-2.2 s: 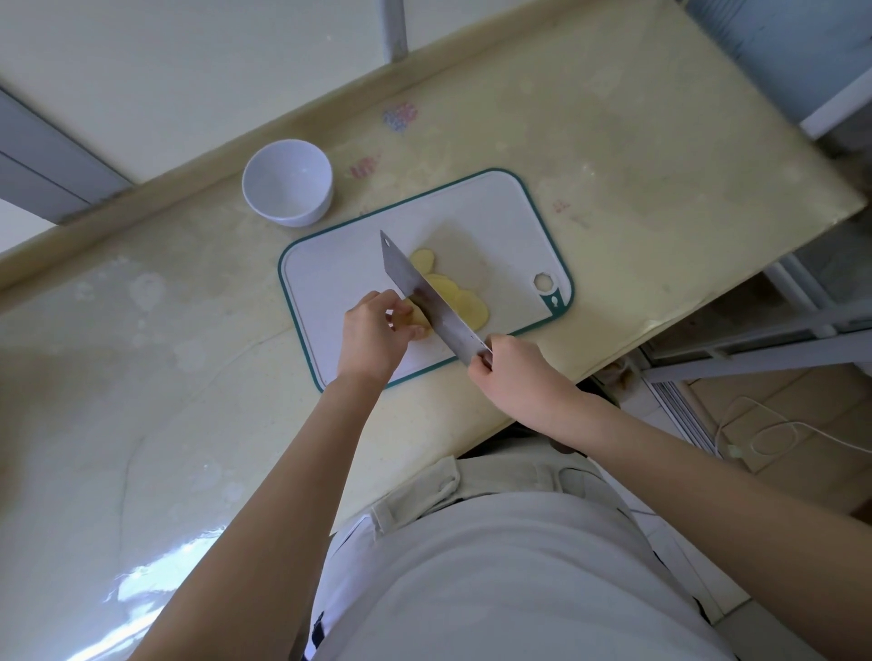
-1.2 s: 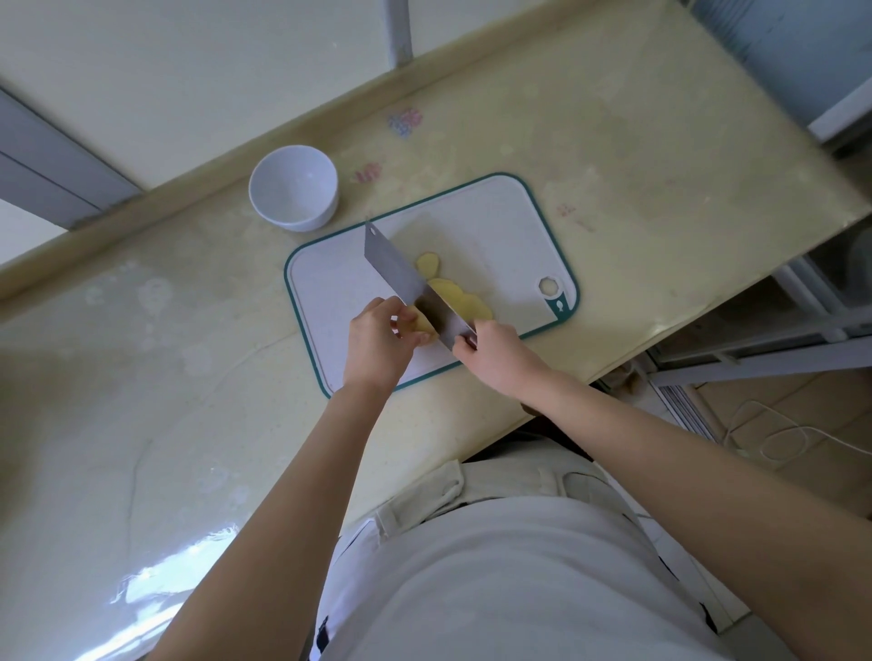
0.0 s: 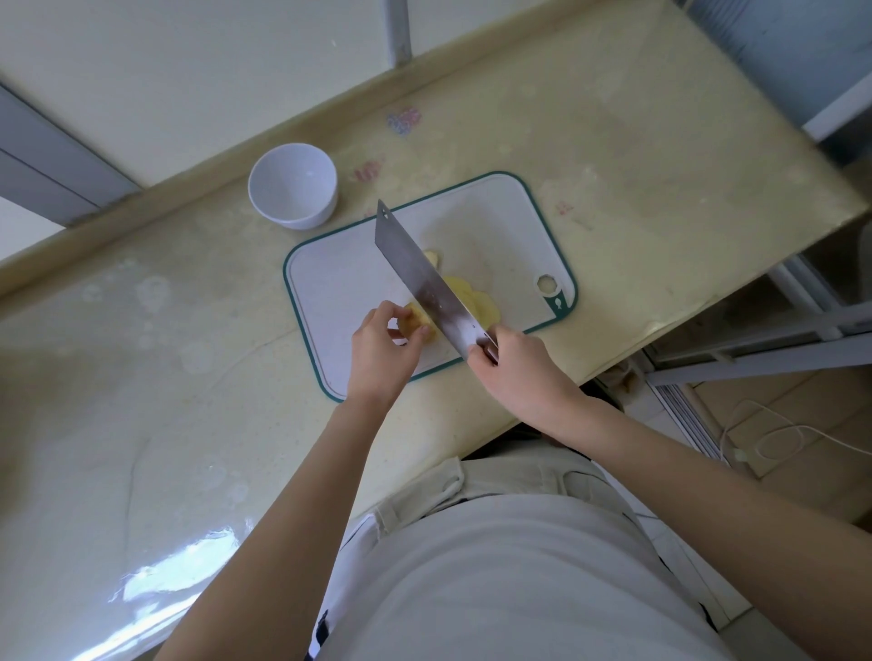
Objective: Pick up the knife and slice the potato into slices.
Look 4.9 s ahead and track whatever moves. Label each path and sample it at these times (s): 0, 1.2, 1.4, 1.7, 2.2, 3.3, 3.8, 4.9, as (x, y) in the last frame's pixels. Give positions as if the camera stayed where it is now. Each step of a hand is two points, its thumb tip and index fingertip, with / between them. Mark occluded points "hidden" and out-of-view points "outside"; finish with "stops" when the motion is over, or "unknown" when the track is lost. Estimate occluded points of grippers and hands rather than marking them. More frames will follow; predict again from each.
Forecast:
steel kitchen cleaver: (436, 294) (418, 288) (415, 289) (427, 300) (415, 288) (418, 301) (412, 294) (430, 282)
right hand: (475, 343)/(496, 365) (454, 330)/(470, 351) (450, 333)/(467, 353) (463, 345)/(482, 369) (453, 331)/(471, 353) (457, 347)/(473, 368) (452, 341)/(468, 362) (464, 330)/(479, 345)

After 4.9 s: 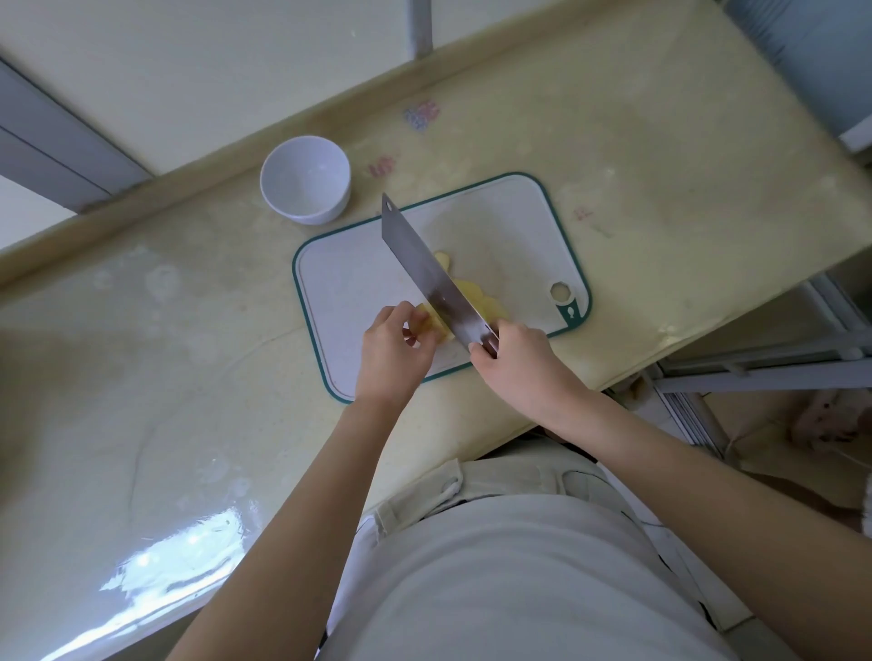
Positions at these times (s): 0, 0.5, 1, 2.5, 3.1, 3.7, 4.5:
steel kitchen cleaver: (440, 288) (446, 299) (449, 302) (443, 307) (437, 296) (448, 313) (435, 301)
right hand: (473, 338)/(487, 354) (478, 349)/(493, 366) (481, 356)/(493, 374) (472, 349)/(493, 384) (454, 331)/(492, 376) (480, 335)/(498, 390) (464, 329)/(488, 384)

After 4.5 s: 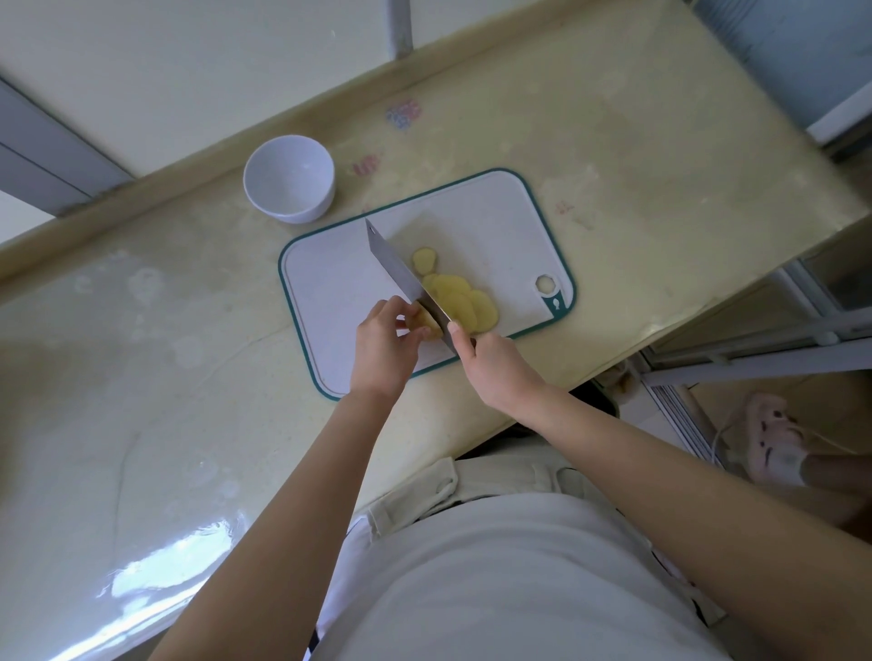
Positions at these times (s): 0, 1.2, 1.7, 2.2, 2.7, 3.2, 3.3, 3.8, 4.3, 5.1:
steel kitchen cleaver: (421, 294) (435, 287) (432, 281) (438, 289) (428, 294) (421, 297) (432, 307) (423, 302) (411, 293) (434, 287)
right hand: (451, 321)/(476, 375) (472, 305)/(496, 373) (464, 296)/(490, 358) (469, 312)/(493, 366) (464, 308)/(459, 357) (448, 320)/(474, 373) (457, 328)/(485, 386) (453, 323)/(471, 368) (434, 318)/(447, 371) (463, 295)/(484, 350)

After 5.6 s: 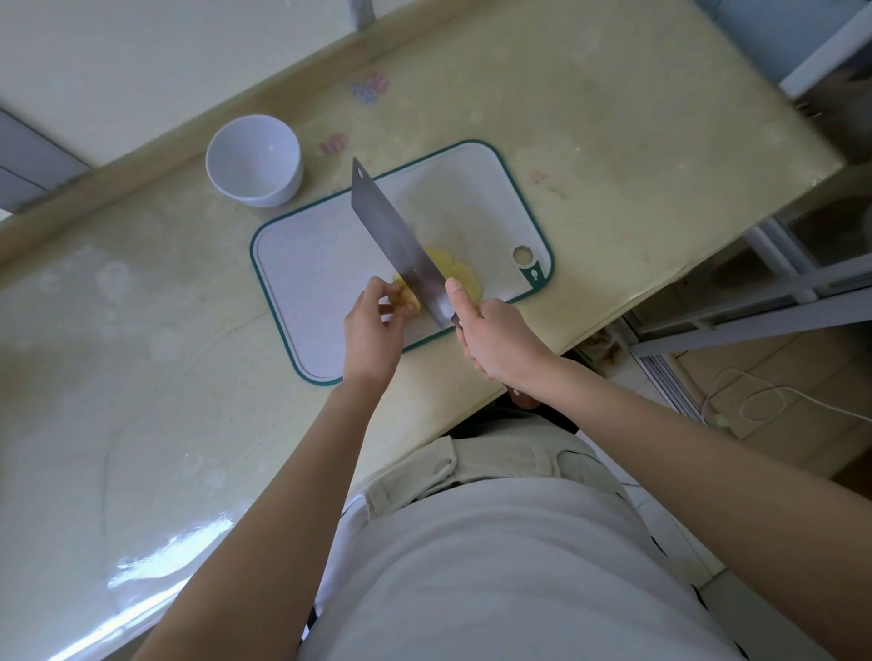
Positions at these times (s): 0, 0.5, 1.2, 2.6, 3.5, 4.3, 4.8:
steel kitchen cleaver: (411, 259) (413, 274) (413, 265) (417, 269) (411, 272) (395, 268) (394, 270)
potato: (405, 297) (403, 299) (407, 298) (405, 298) (400, 299) (404, 301) (392, 317)
left hand: (404, 304)/(399, 299) (403, 305)/(398, 298) (400, 308)/(403, 301) (397, 305)/(401, 297) (396, 303)/(394, 297) (403, 306)/(400, 291) (405, 314)/(385, 312)
right hand: (448, 280)/(472, 340) (452, 293)/(472, 361) (447, 279)/(468, 343) (442, 278)/(463, 341) (432, 283)/(450, 345) (424, 287)/(450, 343) (426, 285)/(456, 339)

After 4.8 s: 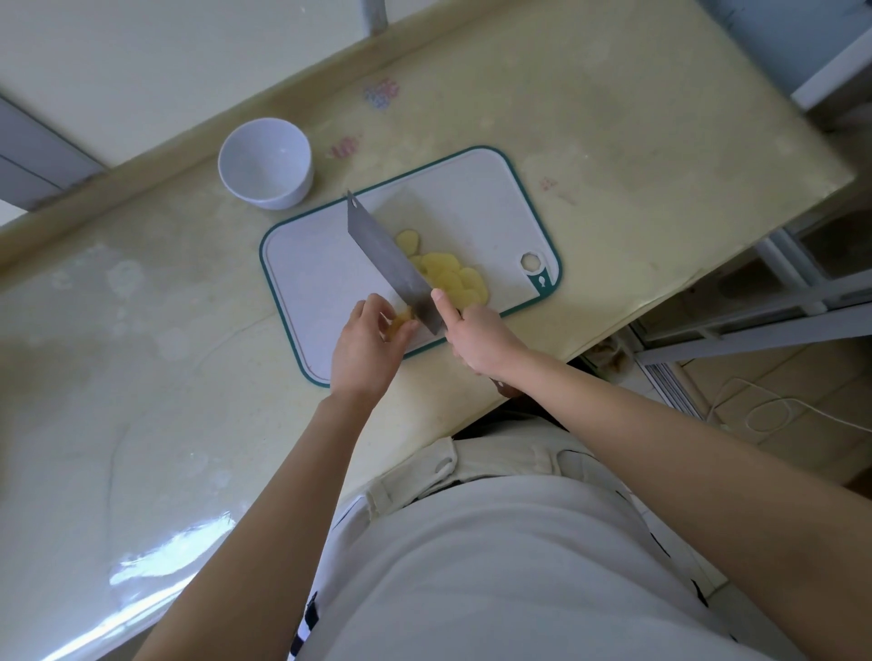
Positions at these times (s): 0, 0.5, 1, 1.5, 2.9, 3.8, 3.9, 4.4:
steel kitchen cleaver: (402, 274) (407, 283) (399, 279) (402, 288) (417, 306) (394, 289) (394, 287) (402, 277)
left hand: (412, 318)/(392, 315) (415, 323)/(401, 297) (401, 321)/(385, 304) (400, 321)/(384, 311) stops
right hand: (434, 289)/(462, 344) (433, 304)/(461, 355) (433, 301)/(466, 357) (442, 309)/(470, 375) (452, 320)/(468, 363) (423, 302)/(451, 354) (424, 300)/(455, 352) (439, 297)/(466, 359)

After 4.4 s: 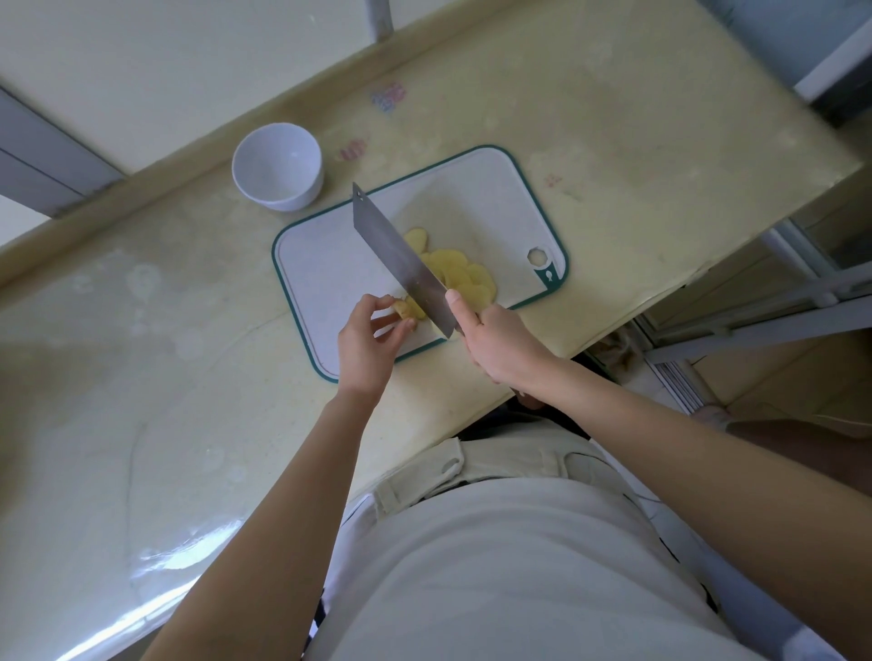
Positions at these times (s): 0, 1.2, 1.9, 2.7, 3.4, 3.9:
steel kitchen cleaver: (411, 271) (399, 282) (408, 295) (390, 282) (407, 266) (409, 295)
right hand: (448, 291)/(475, 351) (431, 297)/(461, 354) (443, 315)/(473, 374) (419, 306)/(432, 348) (444, 284)/(470, 345) (450, 314)/(476, 377)

